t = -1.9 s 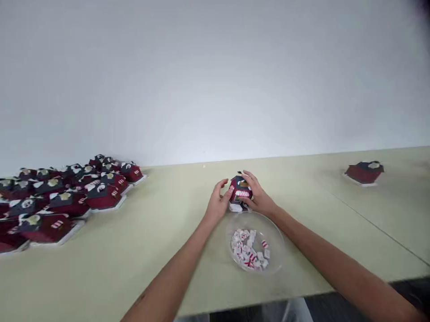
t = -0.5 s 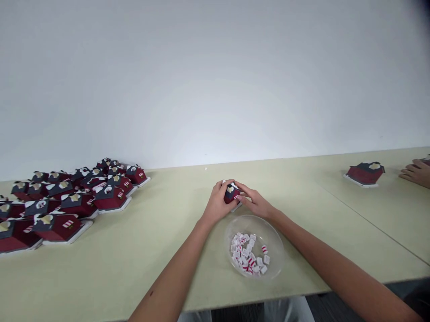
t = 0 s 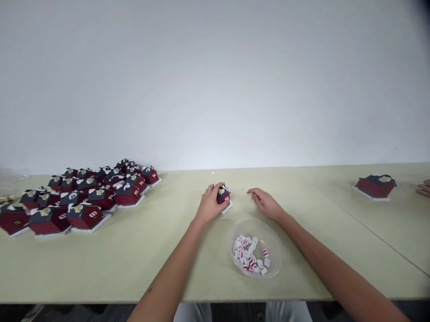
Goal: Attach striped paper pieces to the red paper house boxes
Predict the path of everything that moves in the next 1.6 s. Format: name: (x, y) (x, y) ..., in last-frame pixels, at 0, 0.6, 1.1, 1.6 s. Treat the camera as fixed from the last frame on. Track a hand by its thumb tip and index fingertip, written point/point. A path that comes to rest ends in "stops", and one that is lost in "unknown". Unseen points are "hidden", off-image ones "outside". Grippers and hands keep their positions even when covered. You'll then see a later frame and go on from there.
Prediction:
red paper house box: (224, 197) (180, 207) (148, 214) (123, 213)
left hand: (227, 201)/(226, 185) (185, 209)/(181, 193) (152, 213)/(145, 197) (131, 212)/(121, 198)

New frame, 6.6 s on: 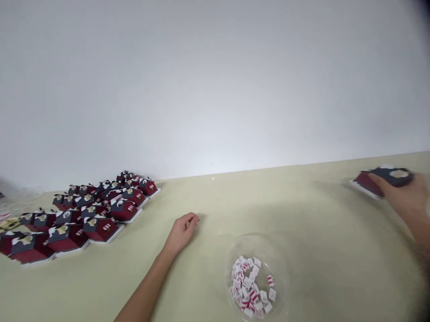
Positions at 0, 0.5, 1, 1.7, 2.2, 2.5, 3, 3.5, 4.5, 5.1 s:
red paper house box: hidden (271, 198) (241, 211) (242, 209) (241, 211) (239, 210) (237, 206) (237, 209) (238, 210) (236, 214)
red and white striped paper piece: hidden hidden hidden hidden hidden hidden (216, 200) (219, 208) (221, 209) (224, 207)
left hand: (198, 217)/(199, 224) (201, 228)/(203, 230) (264, 284)/(260, 281) (263, 276)/(262, 278) (257, 271)/(259, 274) (271, 268)/(272, 274) (217, 198)/(219, 198) (220, 203)/(219, 206) (224, 205)/(223, 207) (226, 206)/(225, 207)

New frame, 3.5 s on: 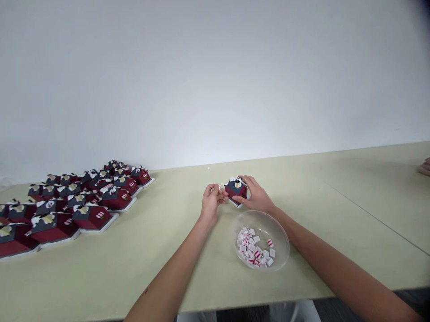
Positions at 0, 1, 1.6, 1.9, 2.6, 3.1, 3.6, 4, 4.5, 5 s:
red and white striped paper piece: (219, 190) (221, 191) (225, 188) (223, 188) (227, 192) (229, 194) stops
left hand: (221, 184)/(219, 188) (224, 187)/(222, 189) (226, 187)/(225, 189) (224, 187)/(224, 190) (229, 190)/(227, 192) (232, 191)/(230, 195) (233, 192)/(230, 195) stops
right hand: (235, 197)/(238, 176) (237, 194)/(237, 176) (245, 189)/(235, 180) (243, 190)/(234, 181) stops

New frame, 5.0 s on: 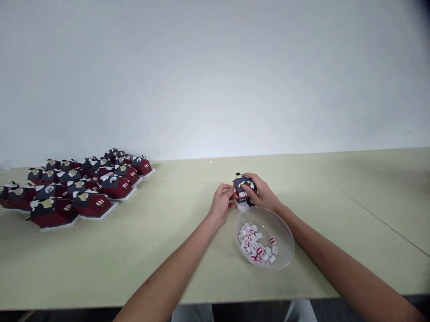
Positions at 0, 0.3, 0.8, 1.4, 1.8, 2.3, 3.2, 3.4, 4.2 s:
red and white striped paper piece: (232, 189) (233, 190) (234, 189) (234, 189) (235, 189) (236, 189) (248, 197) (247, 197) (241, 197)
left hand: (236, 189)/(232, 190) (236, 190)/(233, 190) (237, 191)/(233, 189) (238, 190)/(233, 189) (238, 189)/(234, 189) (239, 188)/(234, 190) (251, 200)/(242, 176) (253, 202)/(245, 177) (243, 198)/(240, 180)
right hand: (245, 187)/(242, 177) (245, 187)/(242, 177) (245, 187)/(242, 176) (245, 187)/(242, 176) (245, 186)/(244, 173) (245, 185)/(248, 173) (254, 178)/(244, 170) stops

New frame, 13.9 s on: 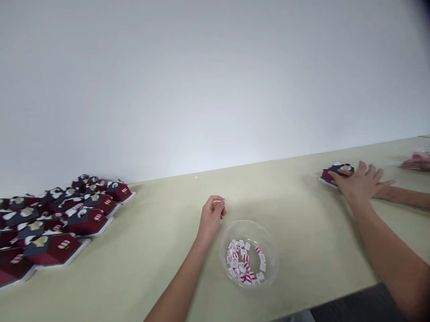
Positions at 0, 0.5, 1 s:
red paper house box: (337, 175) (308, 176) (279, 177)

